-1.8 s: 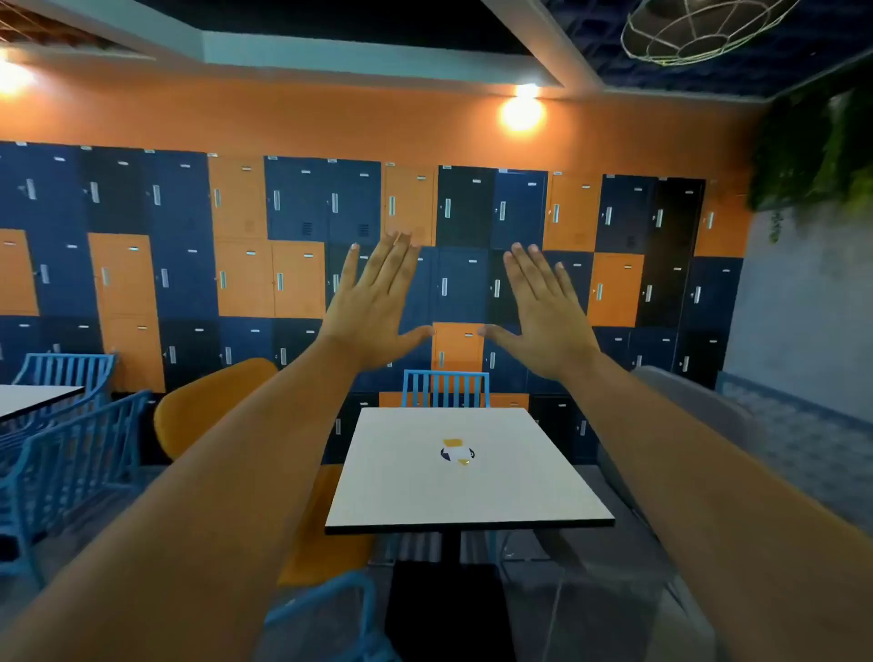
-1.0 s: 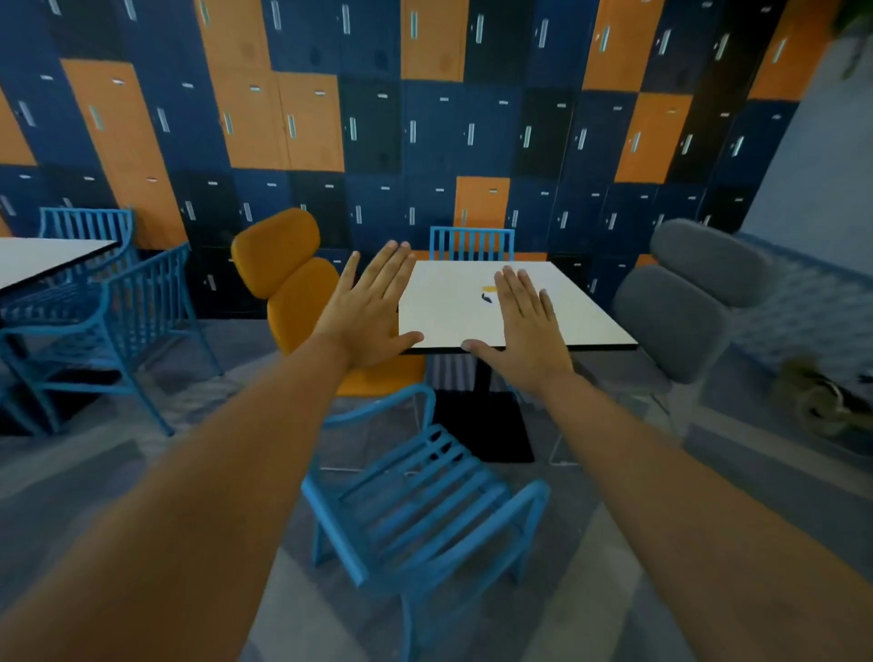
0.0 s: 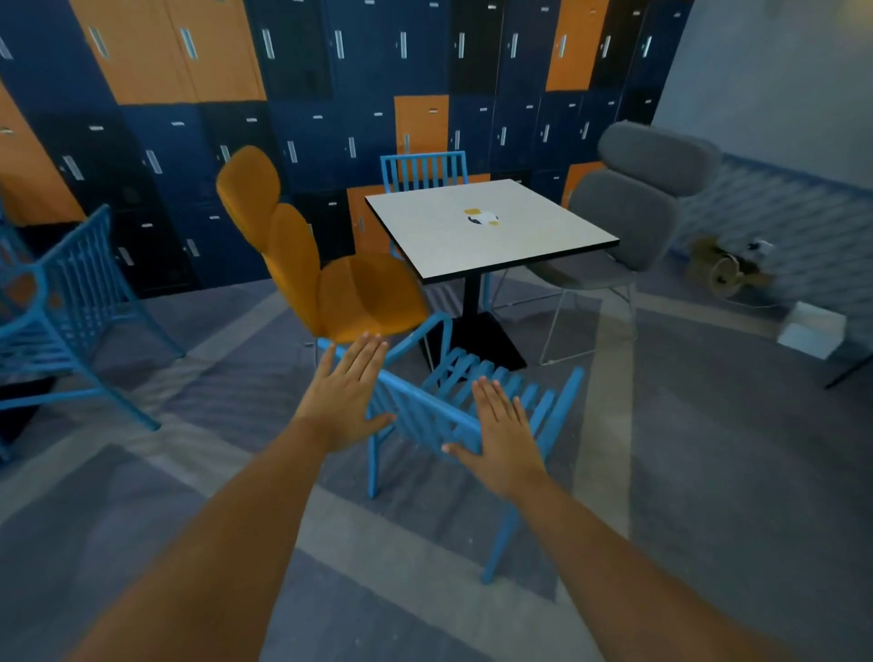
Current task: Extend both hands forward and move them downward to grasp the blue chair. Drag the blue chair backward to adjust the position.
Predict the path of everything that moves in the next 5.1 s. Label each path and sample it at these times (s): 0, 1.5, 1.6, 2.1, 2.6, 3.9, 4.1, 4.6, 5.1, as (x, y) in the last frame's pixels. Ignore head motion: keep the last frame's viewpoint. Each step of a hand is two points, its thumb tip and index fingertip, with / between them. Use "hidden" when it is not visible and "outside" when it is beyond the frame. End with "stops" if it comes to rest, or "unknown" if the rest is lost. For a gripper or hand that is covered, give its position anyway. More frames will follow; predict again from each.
blue slatted armchair: (457, 407) (472, 423) (474, 425) (503, 424) (539, 440) (610, 502) stops
left hand: (398, 411)/(382, 338) (382, 383)/(387, 386) (393, 390)/(399, 394) (464, 412)/(466, 413) (570, 454)/(562, 449) (765, 587)/(742, 579) (777, 609)/(752, 602) (749, 622)/(728, 609) (735, 606)/(717, 596)
right hand: (443, 441)/(478, 378) (496, 442)/(486, 429) (516, 447)/(503, 435) (608, 443)/(589, 433) (714, 459)/(690, 447) outside/(868, 532) outside outside outside

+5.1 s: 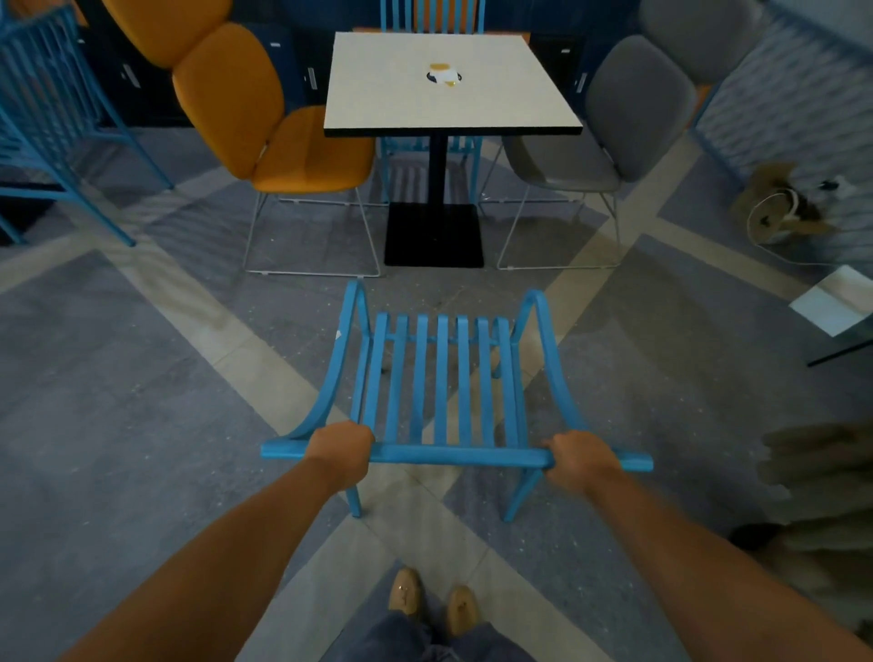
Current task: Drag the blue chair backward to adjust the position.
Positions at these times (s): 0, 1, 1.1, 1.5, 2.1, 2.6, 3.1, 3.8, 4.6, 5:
blue slatted armchair: (441, 393) (444, 308) (444, 299) (437, 257) (441, 222) (446, 203) (445, 189) (447, 199) (449, 182) (447, 181)
left hand: (353, 450)/(360, 444) (366, 352)/(371, 350) (368, 340)/(373, 340) (367, 293)/(372, 293) (382, 257)/(384, 258) (390, 237)/(393, 239) (395, 221)/(397, 224) (397, 233)/(400, 236) (395, 211)/(398, 215) (391, 208)/(394, 214)
right hand: (547, 469)/(540, 454) (531, 363)/(526, 357) (530, 352)/(524, 346) (515, 306)/(511, 302) (515, 261)/(511, 261) (516, 237)/(513, 239) (517, 220)/(516, 220) (520, 232)/(517, 234) (514, 215)/(512, 218) (510, 216)/(511, 219)

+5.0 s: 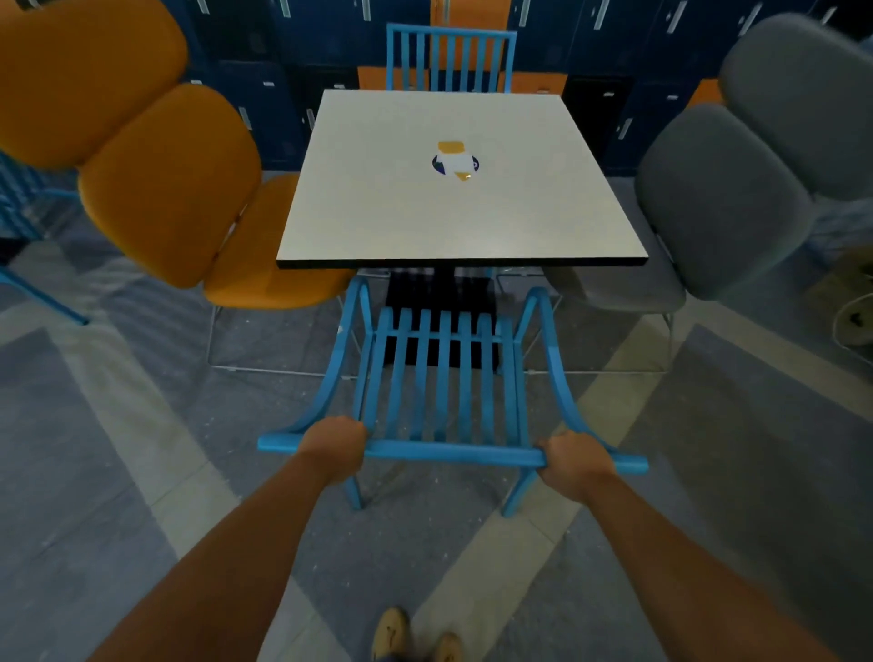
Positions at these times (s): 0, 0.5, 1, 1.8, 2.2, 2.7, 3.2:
left hand: (348, 443)/(357, 437) (358, 451)/(363, 446) (447, 460)/(446, 444) (337, 450)/(341, 444) stops
right hand: (541, 461)/(541, 455) (551, 465)/(545, 456) (471, 468)/(465, 443) (591, 466)/(572, 450) (593, 462)/(572, 449) (598, 463)/(573, 448) (604, 465)/(576, 451)

